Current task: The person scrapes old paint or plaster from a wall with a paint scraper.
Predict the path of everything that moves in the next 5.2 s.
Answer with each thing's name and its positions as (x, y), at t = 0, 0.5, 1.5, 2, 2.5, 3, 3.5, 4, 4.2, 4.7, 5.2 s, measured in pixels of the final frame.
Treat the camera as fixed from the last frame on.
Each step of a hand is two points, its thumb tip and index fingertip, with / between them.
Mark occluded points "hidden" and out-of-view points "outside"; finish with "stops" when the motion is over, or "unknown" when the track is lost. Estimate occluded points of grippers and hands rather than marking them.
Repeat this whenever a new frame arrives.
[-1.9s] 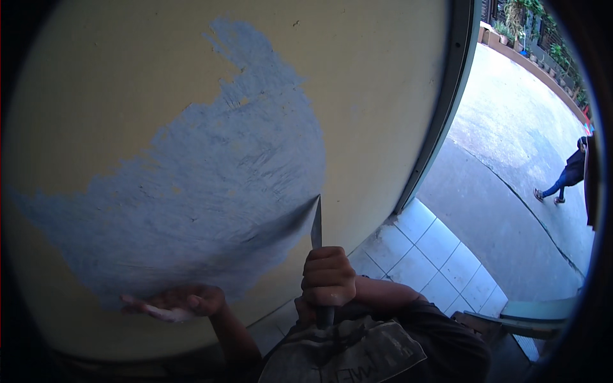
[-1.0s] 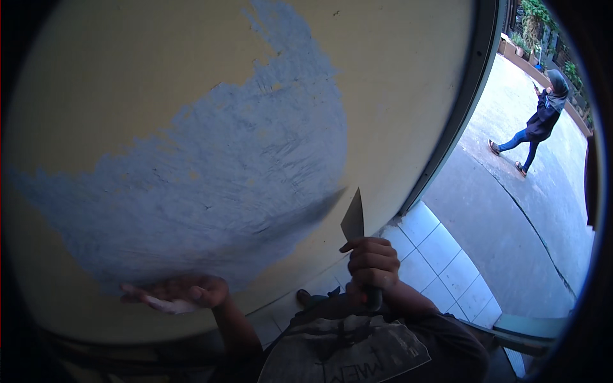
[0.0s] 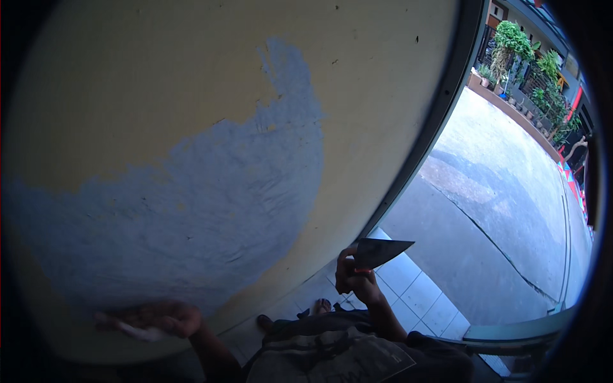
metal paint scraper with black and orange handle: (370, 259) (328, 229) (319, 218) (327, 219) (320, 221) (318, 218) (343, 245) (352, 269) (341, 271) (287, 271) (261, 225)
left hand: (164, 325)/(111, 328) (156, 280)/(105, 274) (138, 277)/(96, 268) (142, 281)/(100, 274) (143, 274)/(99, 266) (134, 275)/(95, 274) (144, 280)/(99, 279) (146, 277)/(99, 273) (148, 267)/(98, 261) (140, 285)/(93, 272) (157, 250)/(106, 241)
right hand: (350, 276)/(342, 262) (329, 230)/(322, 234) (323, 210)/(317, 231) (327, 207)/(324, 228) (323, 213)/(320, 235) (319, 210)/(314, 231) (354, 255)/(350, 240) (415, 306)/(358, 280) (342, 301)/(331, 276) (271, 263)/(284, 260) (231, 240)/(243, 239)

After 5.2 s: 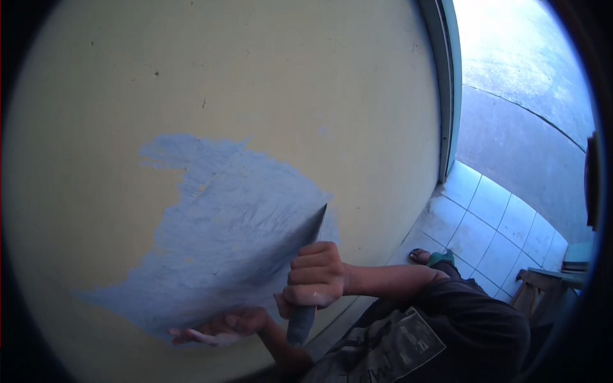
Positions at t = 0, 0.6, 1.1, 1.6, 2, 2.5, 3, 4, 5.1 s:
metal paint scraper with black and orange handle: (310, 263) (316, 267) (319, 259) (323, 265) (330, 263) (330, 263) (331, 262) (329, 270) (323, 271)
left hand: (224, 321)/(180, 332) (217, 328)/(176, 335) (215, 332)/(175, 340) (215, 332)/(173, 342) (213, 335)/(173, 345) (215, 333)/(175, 344) (215, 334)/(175, 344) (213, 330)/(174, 340) (214, 330)/(174, 338)
right hand: (285, 289)/(295, 286) (300, 301)/(311, 295) (301, 296)/(316, 291) (297, 300)/(316, 291) (306, 295)/(321, 294) (301, 299)/(320, 294) (300, 295)/(322, 289) (307, 306)/(322, 297) (306, 301)/(317, 293)

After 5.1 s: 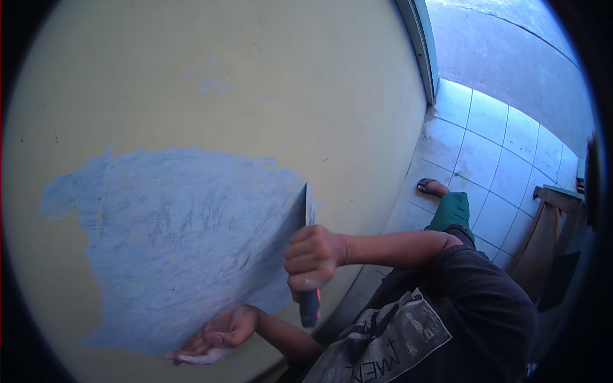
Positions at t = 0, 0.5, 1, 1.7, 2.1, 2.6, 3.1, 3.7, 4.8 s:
metal paint scraper with black and orange handle: (308, 244) (307, 246) (313, 249) (314, 252) (306, 261) (311, 253) (310, 252) (304, 266) (310, 260)
left hand: (209, 338)/(174, 356) (211, 338)/(177, 359) (212, 338)/(180, 361) (211, 344)/(179, 367) (213, 356)/(184, 373) (210, 354)/(174, 370) stops
right hand: (298, 283)/(306, 273) (287, 281)/(304, 269) (294, 288)/(312, 273) (293, 284)/(311, 272) (295, 289)/(300, 284) (291, 283)/(308, 281) (297, 284)/(302, 274) (293, 296)/(297, 284) (288, 301)/(305, 286)

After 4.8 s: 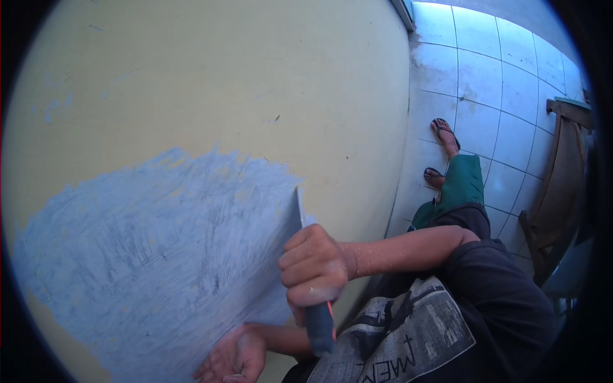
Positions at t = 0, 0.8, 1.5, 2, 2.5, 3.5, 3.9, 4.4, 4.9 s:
metal paint scraper with black and orange handle: (307, 255) (310, 262) (442, 177) (519, 135) (509, 40) (323, 63) (262, 52) (198, 54) (161, 50)
left hand: outside (221, 382)/outside (242, 374)/outside (258, 371)/(242, 334) (391, 172)/(368, 181) (241, 108)/(284, 58) (186, 99)/(253, 53) (128, 118)/(201, 80) (108, 117)/(173, 69)
right hand: (289, 316)/(309, 290) (310, 306)/(310, 292) (425, 181)/(437, 172) (520, 148)/(519, 131) (533, 71)/(521, 60) (369, 61)/(386, 102) (308, 37)/(352, 78) (259, 39)/(316, 81) (209, 20)/(296, 50)

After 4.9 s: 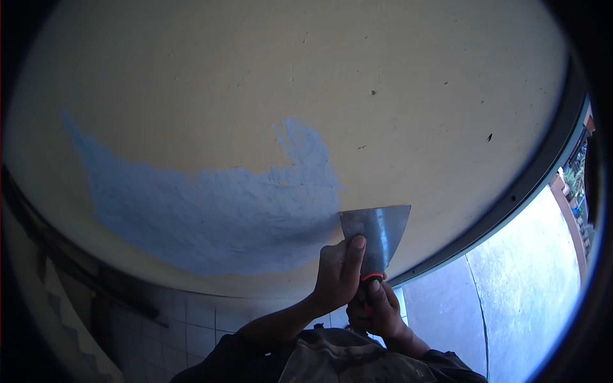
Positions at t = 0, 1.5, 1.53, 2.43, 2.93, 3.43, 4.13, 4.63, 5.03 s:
metal paint scraper with black and orange handle: (374, 259) (379, 251) (380, 248) (383, 240) (385, 249) (391, 246) (387, 231) (382, 240) (390, 232)
left hand: (358, 239)/(365, 257) (368, 231)/(368, 251) (367, 231)/(368, 252) (369, 223)/(363, 247) (371, 229)/(371, 252) (377, 225)/(374, 248) (375, 217)/(376, 242) (371, 216)/(365, 240) (373, 209)/(370, 235)
right hand: (377, 279)/(363, 300) (384, 276)/(364, 297) (384, 276)/(365, 297) (390, 268)/(367, 290) (388, 277)/(368, 296) (396, 270)/(375, 291) (395, 266)/(374, 289) (392, 265)/(372, 288) (398, 262)/(376, 285)

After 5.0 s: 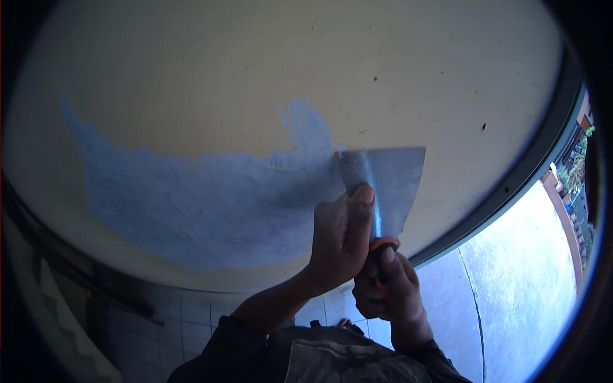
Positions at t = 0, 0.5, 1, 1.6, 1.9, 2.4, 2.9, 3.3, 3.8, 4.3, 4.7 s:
metal paint scraper with black and orange handle: (383, 215) (374, 216) (383, 193) (373, 251) (372, 242) (369, 246) (375, 227) (341, 255) (334, 256) (330, 255) (327, 238)
left hand: (366, 192)/(363, 220) (358, 185)/(355, 216) (363, 169)/(357, 205) (365, 235)/(359, 252) (360, 226)/(355, 249) (360, 226)/(357, 243) (362, 213)/(361, 235) (326, 246)/(324, 265) (334, 241)/(335, 247) (328, 239)/(330, 244) (322, 222)/(326, 229)
right hand: (393, 246)/(371, 271) (387, 246)/(365, 273) (399, 230)/(371, 260) (379, 268)/(362, 288) (377, 262)/(360, 285) (376, 260)/(359, 282) (381, 253)/(365, 278) (349, 273)/(343, 298) (346, 271)/(335, 296) (341, 270)/(332, 295) (341, 257)/(332, 291)

